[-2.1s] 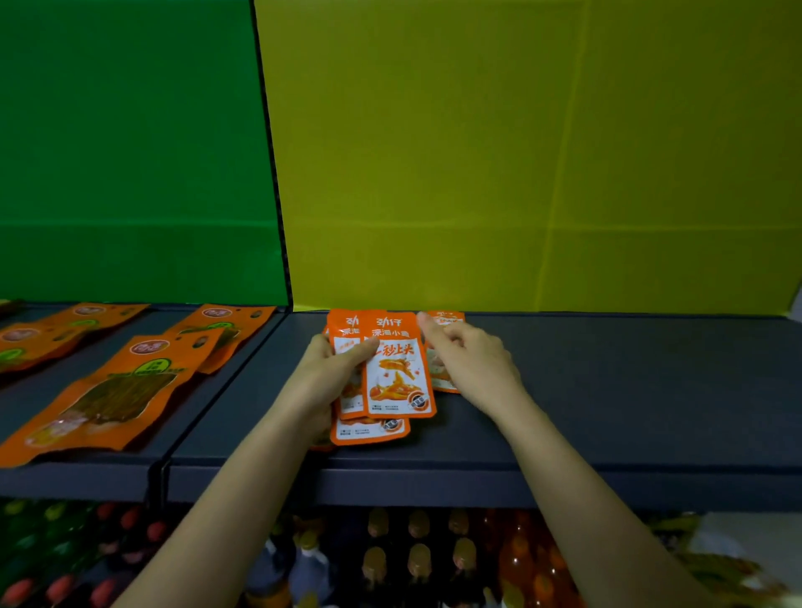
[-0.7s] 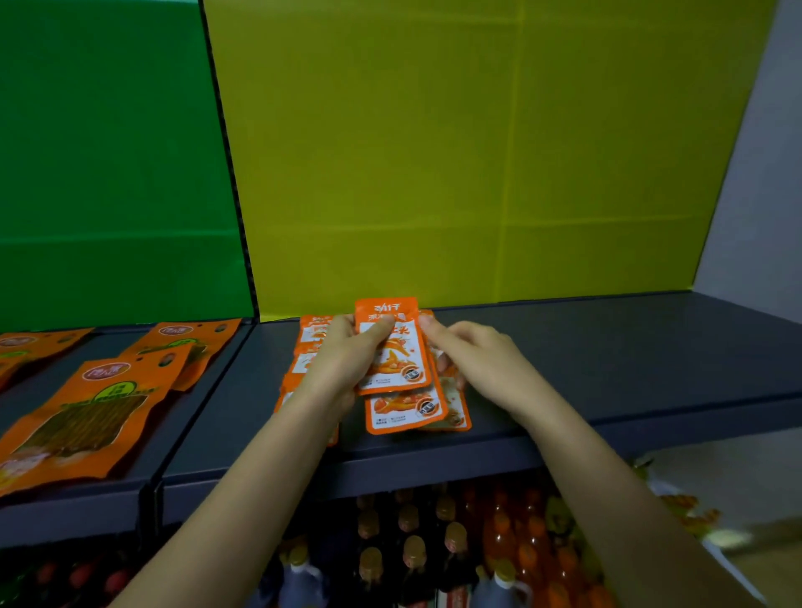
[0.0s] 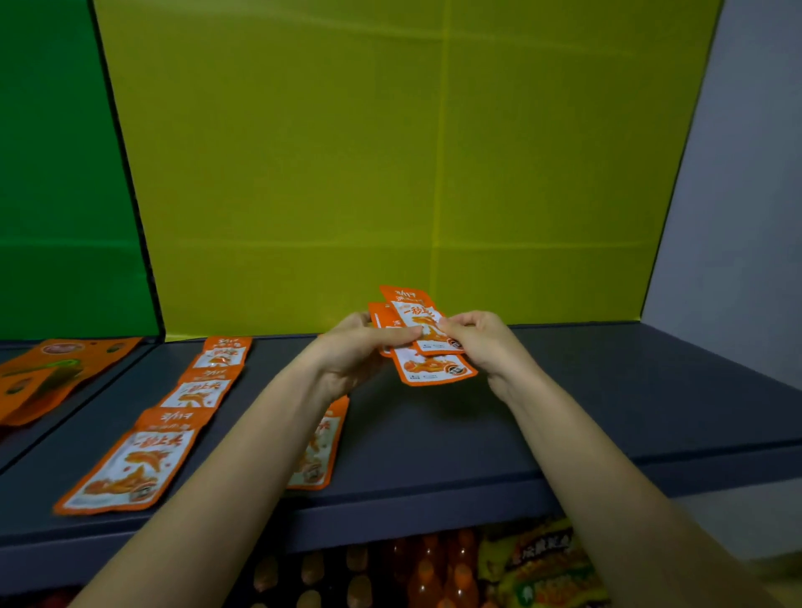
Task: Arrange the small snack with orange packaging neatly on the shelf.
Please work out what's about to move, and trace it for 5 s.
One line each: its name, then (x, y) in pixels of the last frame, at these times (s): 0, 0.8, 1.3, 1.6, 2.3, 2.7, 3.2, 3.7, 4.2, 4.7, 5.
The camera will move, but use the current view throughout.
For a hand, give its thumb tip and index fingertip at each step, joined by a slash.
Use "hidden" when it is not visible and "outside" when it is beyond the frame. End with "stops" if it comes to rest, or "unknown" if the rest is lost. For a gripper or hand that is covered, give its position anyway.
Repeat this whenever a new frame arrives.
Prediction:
small orange snack packet: (424, 321) (440, 340) (440, 342) (440, 342) (440, 342) (440, 342) (440, 342) (440, 342) hidden hidden hidden
small orange snack packet: (429, 361) (349, 327) (373, 342) (402, 344) (459, 320) (451, 356) (446, 372) (454, 371) hidden hidden hidden
small orange snack packet: (380, 323) (303, 305) (336, 317) (355, 324) (442, 412) (456, 422) (461, 423) (465, 422) hidden hidden hidden
left hand: (420, 333)/(426, 322) (343, 310)/(346, 310) (377, 327)/(370, 321) (405, 325)/(395, 319) (455, 389)/(440, 381) (473, 396)/(451, 401) (462, 394)/(441, 415) (339, 367)/(321, 354) outside unknown
right hand: (437, 319)/(439, 324) (447, 334)/(453, 329) (441, 335)/(454, 327) (418, 298)/(427, 333) (471, 299)/(465, 327) (459, 326)/(461, 352) (451, 341)/(476, 366) (440, 324)/(443, 329) outside unknown

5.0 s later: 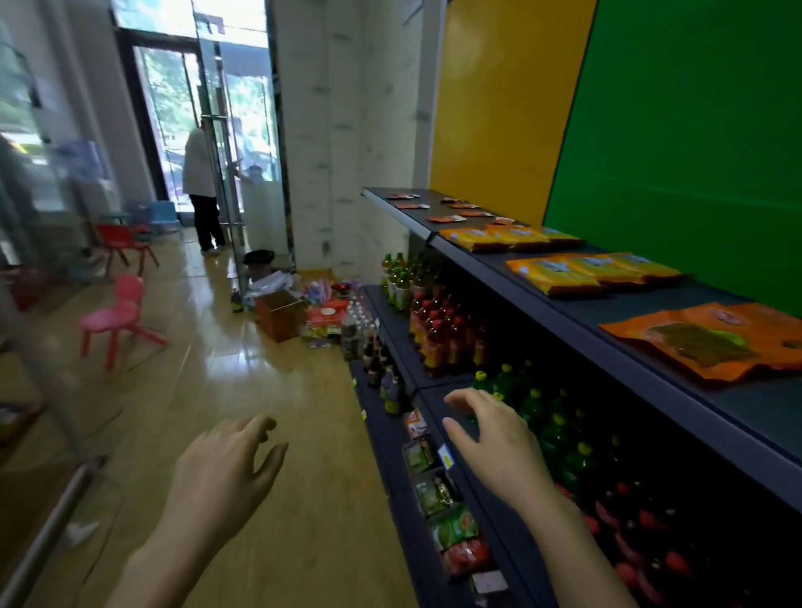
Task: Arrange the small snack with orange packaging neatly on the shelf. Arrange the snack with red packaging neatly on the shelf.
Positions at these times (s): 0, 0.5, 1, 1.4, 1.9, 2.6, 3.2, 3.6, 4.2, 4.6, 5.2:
red and white snack packet: hidden hidden (395, 196) (395, 196) (395, 196) (395, 195) (406, 196) (413, 202) (422, 189) (438, 200) (469, 201)
red and white snack packet: hidden hidden (405, 196) (405, 196) (405, 196) (405, 196) (405, 196) (412, 192) (424, 185) hidden hidden
red and white snack packet: hidden (410, 206) (410, 206) (410, 206) (410, 206) (409, 207) (412, 210) (415, 208) (445, 212) (451, 223) (498, 216)
left hand: (297, 434)/(288, 411) (289, 360)/(281, 356) (245, 306)/(240, 305) (264, 266)/(263, 265) (313, 226)/(313, 225) (386, 185)/(383, 191) (400, 190)/(401, 184) (405, 195)/(406, 191) (415, 183)/(416, 180) (431, 192)/(433, 191) (460, 192)/(463, 192)
right hand: (444, 409)/(442, 390) (400, 338)/(398, 333) (335, 295)/(336, 293) (337, 263)/(340, 262) (356, 221)/(357, 220) (405, 197)/(420, 205) (408, 203)/(422, 203) (410, 203)/(424, 201) (442, 208)/(456, 206) (444, 215)/(465, 219) (493, 208)/(507, 213)

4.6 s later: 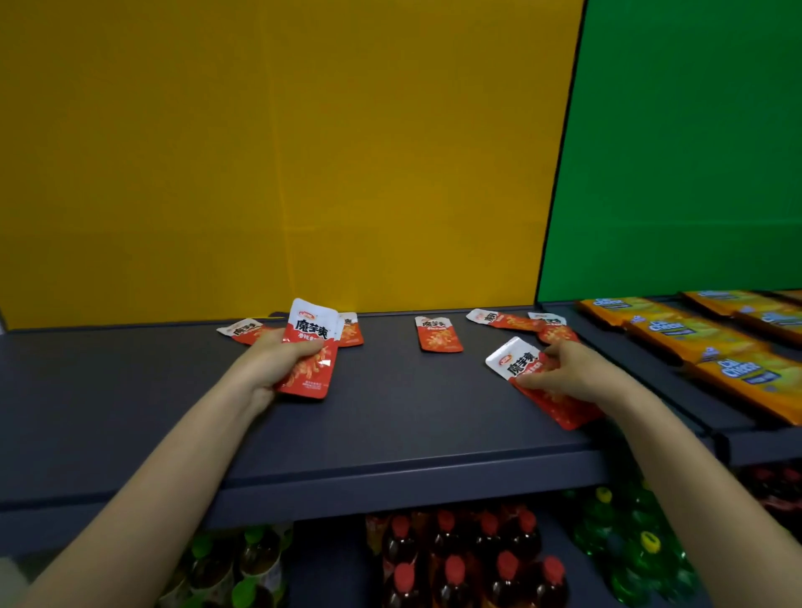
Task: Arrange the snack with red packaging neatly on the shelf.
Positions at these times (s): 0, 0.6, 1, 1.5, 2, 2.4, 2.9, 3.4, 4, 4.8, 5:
red and white snack packet: (311, 349) (411, 314) (417, 315) (437, 323) (689, 346) outside outside outside outside outside outside
red and white snack packet: (533, 379) (568, 315) (545, 325) (588, 301) outside outside hidden hidden outside outside outside
red and white snack packet: (570, 411) (564, 365) (560, 336) (556, 304) outside outside hidden outside outside outside outside
red and white snack packet: (553, 328) (553, 328) (561, 340) (612, 306) outside hidden hidden hidden hidden hidden hidden
left hand: (324, 341)/(327, 336) (430, 306)/(427, 301) (438, 303)/(430, 298) (456, 310)/(451, 303) (735, 336)/(728, 320) outside outside outside outside outside outside
right hand: (511, 376)/(539, 354) (545, 307)/(562, 305) (530, 322)/(558, 310) (569, 294)/(586, 291) outside outside unknown

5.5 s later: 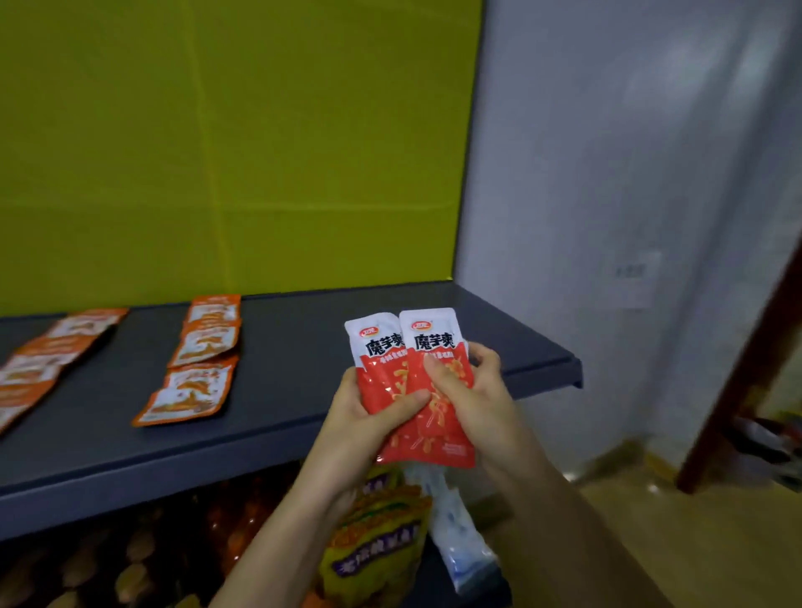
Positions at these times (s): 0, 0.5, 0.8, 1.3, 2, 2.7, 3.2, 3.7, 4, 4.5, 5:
red and white snack packet: (382, 370) (279, 319) (228, 298) (164, 267) (191, 271) (224, 276) (221, 275) (286, 283) (333, 333) (325, 367) (331, 377)
red and white snack packet: hidden hidden hidden hidden hidden (195, 289) (188, 287) (252, 292) (215, 300) (226, 304) (302, 302)
red and white snack packet: (439, 376) (325, 310) (309, 283) (312, 303) (303, 299) stops
red and white snack packet: (404, 474) (337, 359) (284, 303) (218, 272) (239, 280) (314, 319) stops
left hand: (430, 396)/(404, 361) (321, 321)/(310, 306) (272, 308)/(268, 296) (207, 276)/(204, 274) (228, 284)/(225, 279) (238, 286)/(230, 277) (234, 287)/(222, 276) (296, 300)/(289, 282) (243, 286)/(245, 284) (236, 292)/(246, 294) (308, 294)/(310, 291)
right hand: (428, 351)/(451, 337) (312, 296)/(302, 301) (298, 274)/(292, 275) (319, 293)/(326, 296) (294, 261)/(317, 282) (314, 306)/(333, 315) (313, 312)/(334, 321) (278, 258)/(305, 295) (322, 304)/(343, 334) (311, 343)/(355, 358) (333, 283)/(345, 318)

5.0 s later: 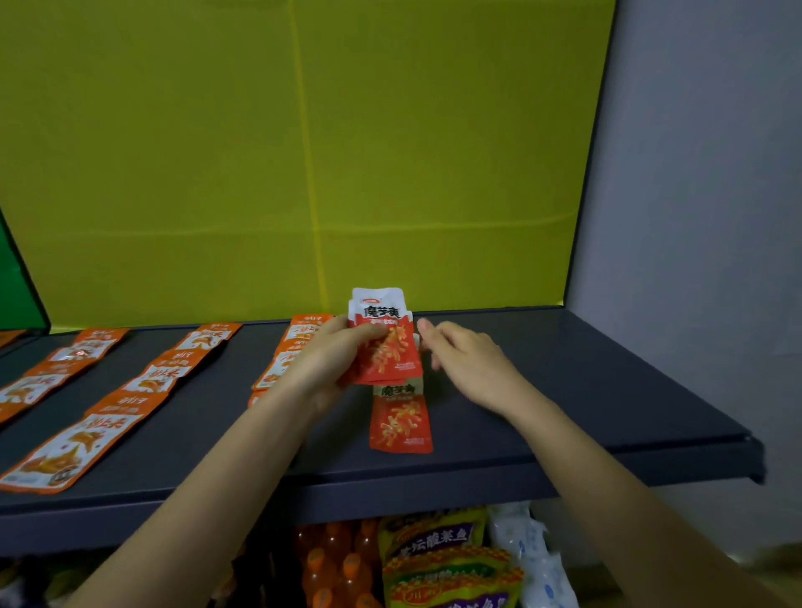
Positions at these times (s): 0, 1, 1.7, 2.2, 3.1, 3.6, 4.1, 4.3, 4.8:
red and white snack packet: (383, 335) (481, 302) (459, 323) hidden hidden hidden hidden hidden hidden
left hand: (389, 327)/(392, 323) (479, 337)/(457, 345) (478, 333)/(444, 345) (299, 341)/(291, 348) unknown
right hand: (415, 317)/(427, 357) (484, 292)/(498, 314) (468, 310)/(483, 328) (423, 300)/(416, 296) unknown

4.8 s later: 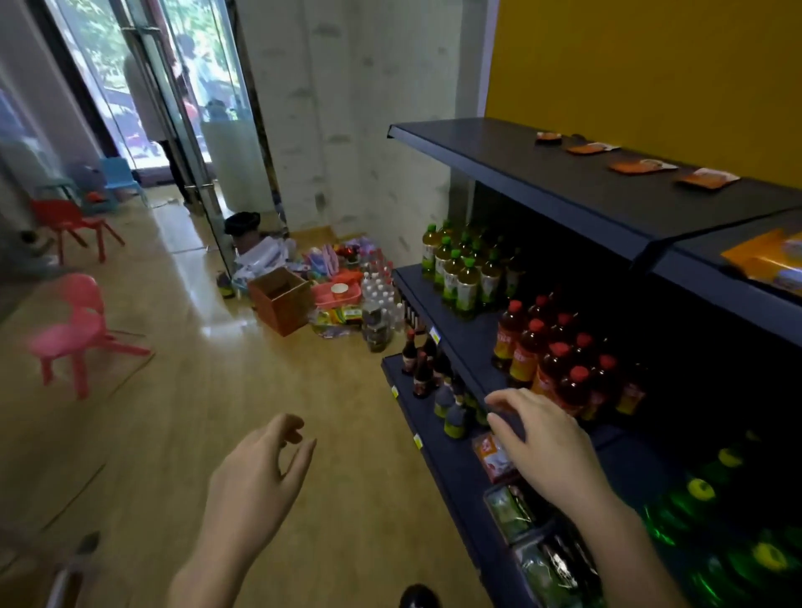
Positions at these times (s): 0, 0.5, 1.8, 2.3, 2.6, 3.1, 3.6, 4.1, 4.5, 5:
red and white snack packet: (548, 137) (548, 137) (560, 132) (583, 123) (596, 151) (654, 169) (652, 139) (755, 155) outside hidden
red and white snack packet: (591, 148) (591, 148) (591, 148) (591, 148) (585, 155) (610, 142) (642, 126) hidden hidden hidden
red and white snack packet: (642, 165) (642, 165) (642, 165) (642, 165) (642, 165) (641, 177) (627, 155) hidden hidden hidden
red and white snack packet: (707, 179) (707, 179) (703, 171) (688, 159) (692, 165) (708, 172) (722, 155) outside hidden hidden
left hand: (319, 434)/(309, 420) (394, 226)/(389, 225) (569, 136)/(551, 126) (599, 117)/(597, 118) (606, 150)/(591, 136) (660, 161)/(651, 160) (652, 145)/(667, 137) (772, 149)/(772, 155) outside unknown
right hand: (488, 407)/(482, 391) (484, 207)/(480, 203) (688, 162)/(715, 172) (674, 143)/(693, 150) (677, 145)/(711, 151) (693, 149)/(732, 158) (714, 131)/(743, 135) outside unknown

